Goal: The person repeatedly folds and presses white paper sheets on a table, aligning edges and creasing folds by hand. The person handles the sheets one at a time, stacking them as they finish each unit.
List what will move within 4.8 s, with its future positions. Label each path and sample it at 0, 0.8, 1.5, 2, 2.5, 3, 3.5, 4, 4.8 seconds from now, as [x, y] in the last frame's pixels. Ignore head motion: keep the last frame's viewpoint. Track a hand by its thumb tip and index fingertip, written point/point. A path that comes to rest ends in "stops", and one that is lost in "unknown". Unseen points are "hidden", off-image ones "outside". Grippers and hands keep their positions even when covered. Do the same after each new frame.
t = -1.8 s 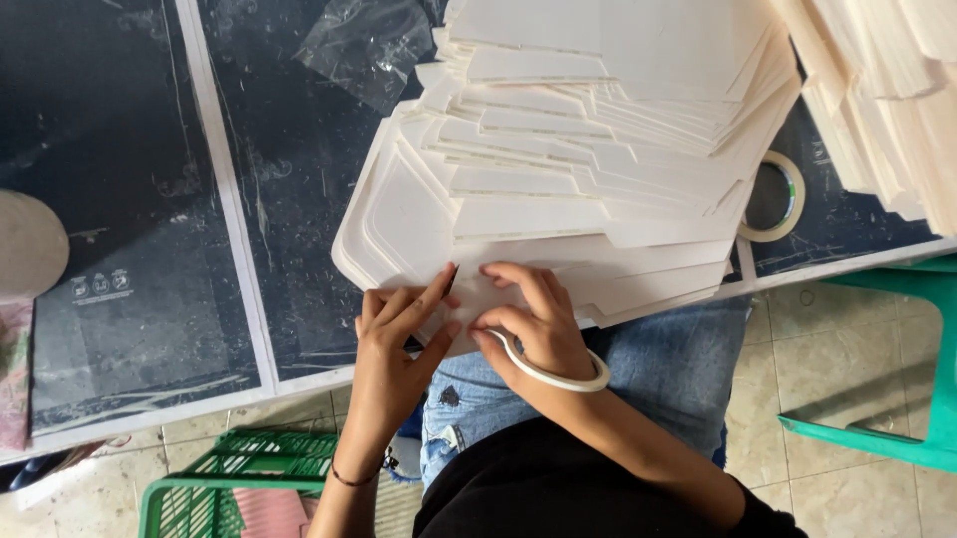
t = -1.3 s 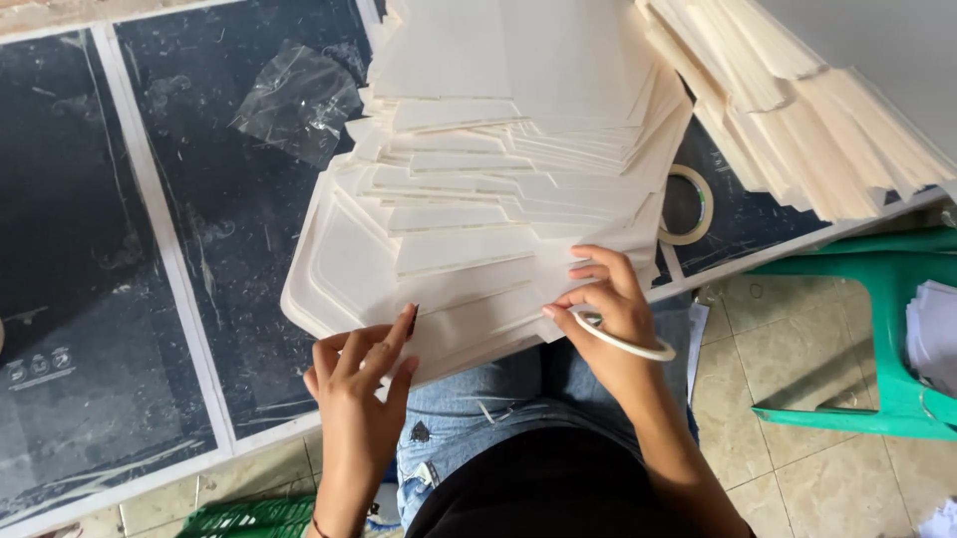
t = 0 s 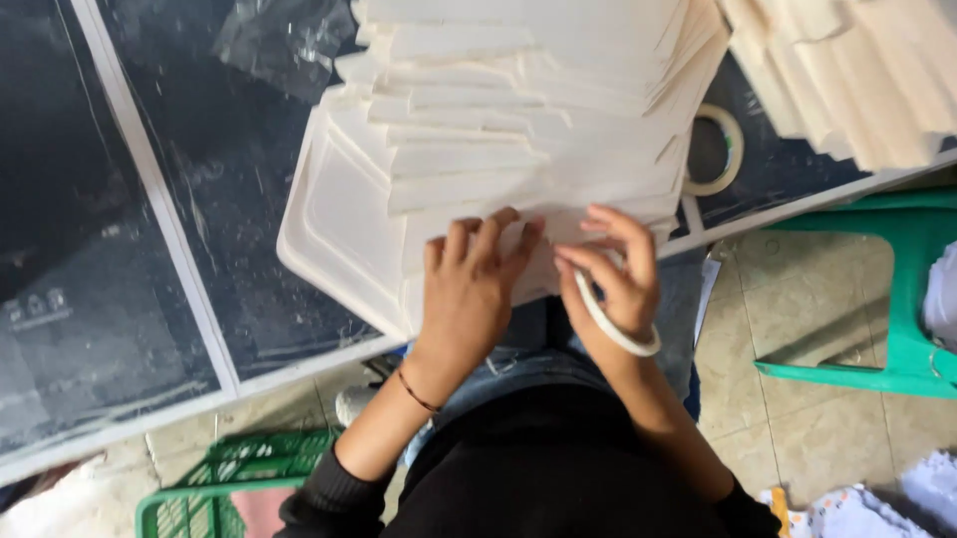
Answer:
thin white tape roll: [615, 315] [621, 326] [522, 348] [619, 305] [620, 284] [609, 317] [541, 332] [515, 344] [642, 302]
small dark cutter blade: [538, 232] [494, 240] [403, 271] [495, 242] [463, 245] [431, 249] [397, 253] [402, 265] [517, 199]
fanned bunch of white paper sheets: [538, 112] [538, 112] [538, 112] [538, 112] [551, 68] [533, 119] [533, 119] [533, 119] [539, 143]
left hand: [503, 266]/[537, 228] [463, 280]/[493, 235] [414, 312]/[394, 259] [491, 283]/[494, 232] [456, 220]/[510, 160] [512, 254]/[537, 225] [395, 299]/[392, 241] [416, 309]/[393, 251] [495, 226]/[531, 188]
right hand: [562, 255]/[561, 251] [552, 275]/[552, 265] [436, 304]/[441, 283] [544, 263]/[561, 267] [558, 229]/[566, 228] [548, 251]/[549, 255] [460, 303]/[465, 299] [431, 310]/[434, 310] [567, 235]/[583, 244]

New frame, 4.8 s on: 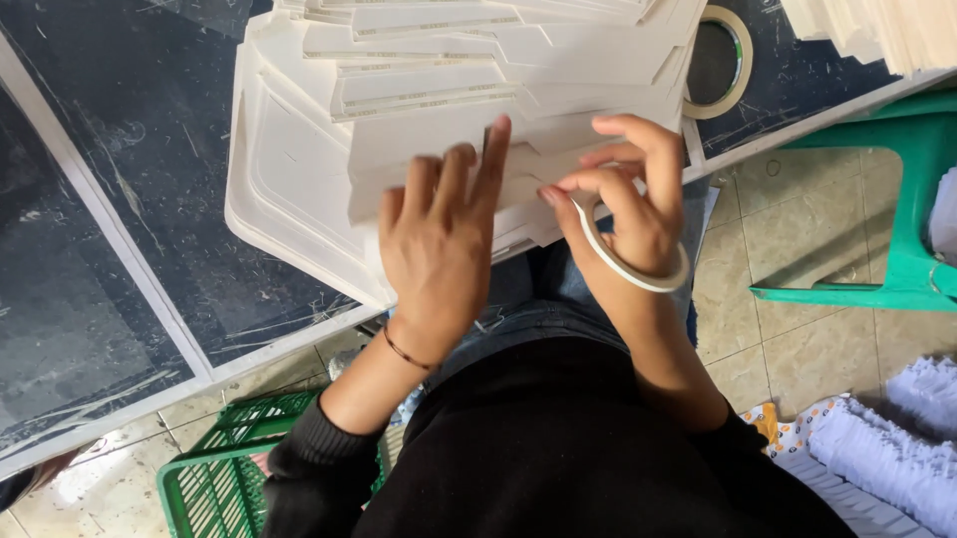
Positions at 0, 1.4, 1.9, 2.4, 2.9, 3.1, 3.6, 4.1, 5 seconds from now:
thin white tape roll: [634, 250] [481, 284] [600, 236] [604, 226] [590, 263] [584, 268] [483, 293] [610, 234] [634, 213]
small dark cutter blade: [487, 139] [352, 200] [404, 192] [468, 101] [506, 171] [458, 166] [354, 211] [397, 188] [473, 51]
fanned bunch of white paper sheets: [508, 67] [493, 58] [493, 58] [499, 63] [493, 61] [493, 61] [493, 61] [493, 61] [498, 39]
left hand: [466, 173]/[502, 126] [370, 254]/[340, 187] [409, 242]/[400, 183] [435, 140]/[478, 84] [472, 208]/[504, 165] [413, 216]/[455, 169] [372, 259]/[347, 199] [414, 244]/[392, 180] [436, 85]/[484, 28]
right hand: [547, 178]/[565, 188] [395, 255]/[390, 252] [517, 195]/[533, 198] [527, 168]/[532, 168] [513, 195]/[518, 199] [489, 215]/[488, 202] [398, 258]/[398, 258] [529, 199]/[542, 200] [555, 123]/[557, 132]

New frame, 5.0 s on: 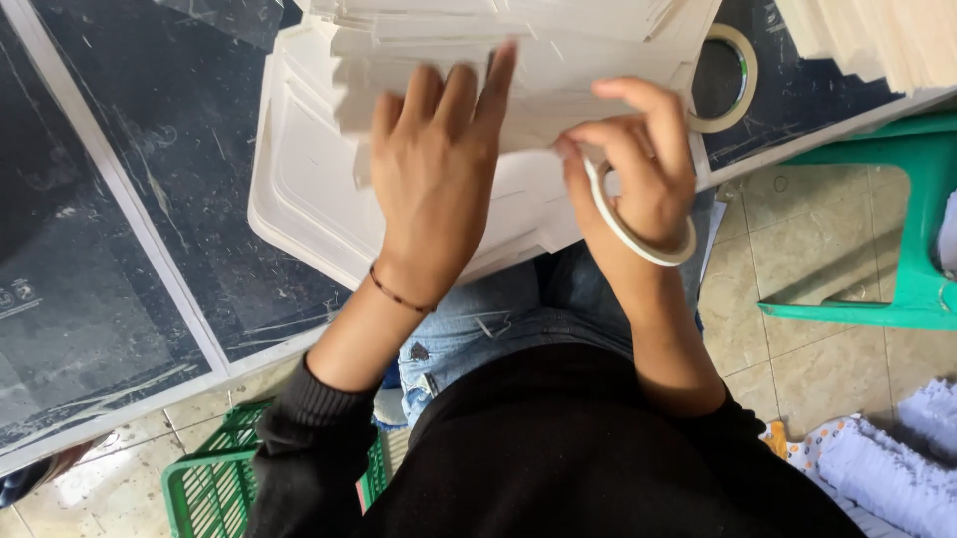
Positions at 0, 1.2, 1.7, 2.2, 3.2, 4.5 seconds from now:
thin white tape roll: [643, 218] [520, 234] [495, 234] [611, 202] [617, 243] [612, 258]
small dark cutter blade: [492, 63] [383, 131] [383, 134] [409, 164] [489, 178] [496, 216]
left hand: [456, 95]/[504, 42] [367, 184]/[378, 119] [380, 192]/[377, 122] [390, 201]/[405, 155] [450, 213]/[485, 172] [479, 223]/[483, 196]
right hand: [568, 132]/[570, 140] [433, 202]/[434, 194] [409, 193]/[406, 191] [536, 159]/[554, 163] [555, 176]/[554, 174] [549, 183]/[550, 188]

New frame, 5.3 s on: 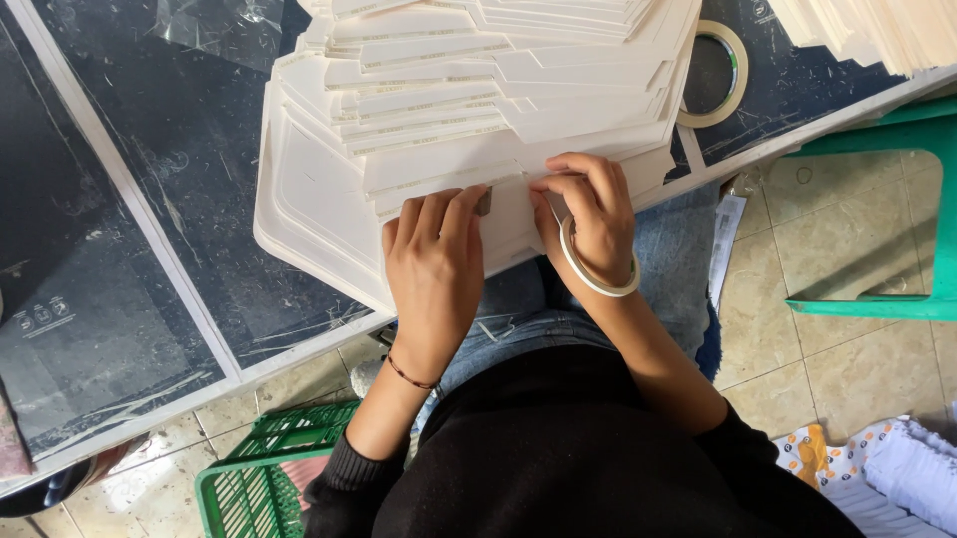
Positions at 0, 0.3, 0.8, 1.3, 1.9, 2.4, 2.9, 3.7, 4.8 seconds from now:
thin white tape roll: [600, 260] [599, 260] [613, 248] [606, 279] [503, 299] [494, 303] [604, 238] [610, 241] [494, 306]
small dark cutter blade: [484, 202] [488, 199] [505, 202] [525, 185] [357, 224] [362, 221] [377, 203] [490, 197] [368, 222]
left hand: [467, 219]/[480, 191] [462, 231]/[477, 198] [505, 247]/[499, 196] [542, 219]/[516, 178] [369, 273]/[346, 217] [393, 271]/[355, 214] [402, 266]/[370, 200] [454, 240]/[482, 192] [399, 280]/[361, 216]
right hand: [538, 184]/[538, 188] [540, 185]/[540, 188] [543, 181]/[544, 180] [541, 207]/[542, 207] [415, 273]/[417, 273] [405, 270]/[404, 266] [524, 213]/[540, 218] [530, 190]/[539, 166] [409, 280]/[412, 275]

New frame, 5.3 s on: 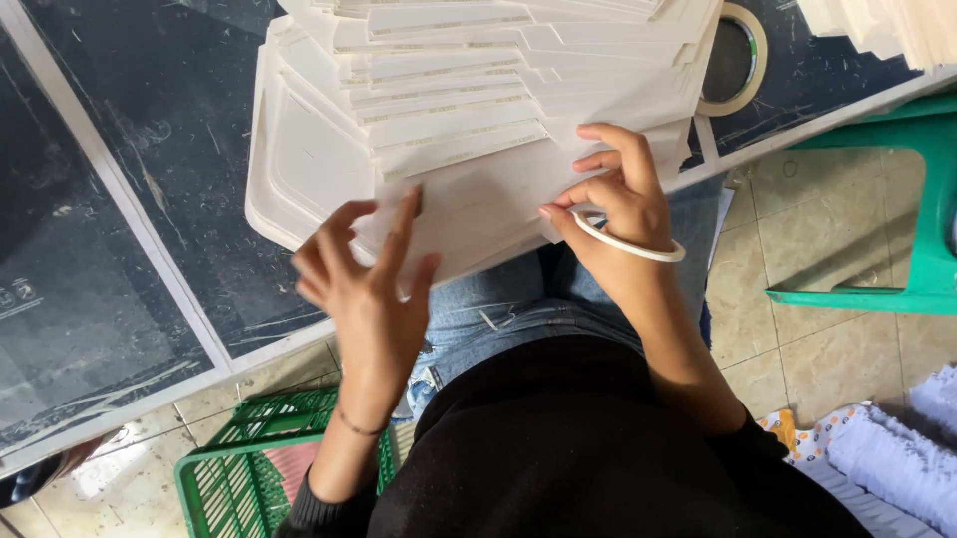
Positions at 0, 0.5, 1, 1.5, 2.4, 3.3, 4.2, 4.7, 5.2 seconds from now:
thin white tape roll: [630, 239] [683, 235] [629, 244] [643, 226] [524, 293] [627, 241] [657, 234] [633, 216] [632, 258]
small dark cutter blade: [419, 200] outside [505, 181] [530, 124] [362, 206] [418, 188] [543, 95] [513, 162] [507, 164]
fanned bunch of white paper sheets: [523, 67] [519, 30] [522, 69] [530, 54] stops
left hand: [431, 256]/[413, 195] [488, 54]/outside [456, 223]/[504, 172] [469, 174]/[530, 112] [372, 261]/[352, 201] [447, 250]/[414, 179] [499, 125]/[541, 85] [477, 195]/[510, 153] [466, 200]/[505, 163]
right hand: [543, 203]/[561, 204] [614, 131]/[625, 144] [539, 196]/[551, 196] [558, 166]/[562, 162] [437, 270]/[440, 270] [543, 208]/[566, 213] [572, 158]/[589, 168] [561, 158]/[566, 157] [548, 195]/[551, 182]

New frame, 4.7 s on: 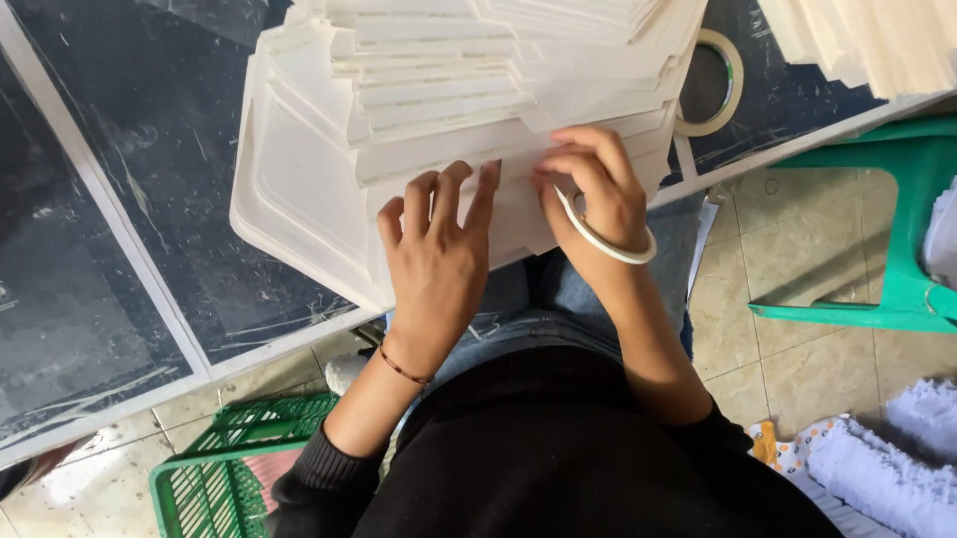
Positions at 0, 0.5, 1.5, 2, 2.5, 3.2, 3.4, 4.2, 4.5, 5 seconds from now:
thin white tape roll: [610, 229] [607, 270] [605, 249] [636, 251] [608, 246] [566, 289] [500, 302] [614, 246] [613, 258] [603, 236]
small dark cutter blade: [495, 173] [489, 174] [363, 214] [556, 142] [523, 146] [413, 178] [362, 209] [366, 212] [527, 183] [526, 57]
fanned bunch of white paper sheets: [508, 75] [508, 75] [508, 75] [511, 89] [514, 81] [509, 83] [509, 83] [509, 83] [505, 94] [496, 76]
left hand: [459, 204]/[491, 164] [449, 209]/[488, 173] [390, 278]/[354, 208] [540, 215]/[552, 135] [462, 184]/[516, 140] [391, 235]/[405, 175] [383, 277]/[353, 205] [388, 278]/[358, 208] [527, 245]/[524, 175] [449, 110]/[517, 59]
right hand: [542, 170]/[547, 170] [528, 206]/[530, 194] [521, 219]/[536, 218] [540, 193]/[572, 201] [539, 193]/[544, 195] [492, 247]/[492, 233] [418, 277]/[414, 272] [534, 210]/[547, 211] [536, 205]/[550, 214] [527, 174]/[540, 173]

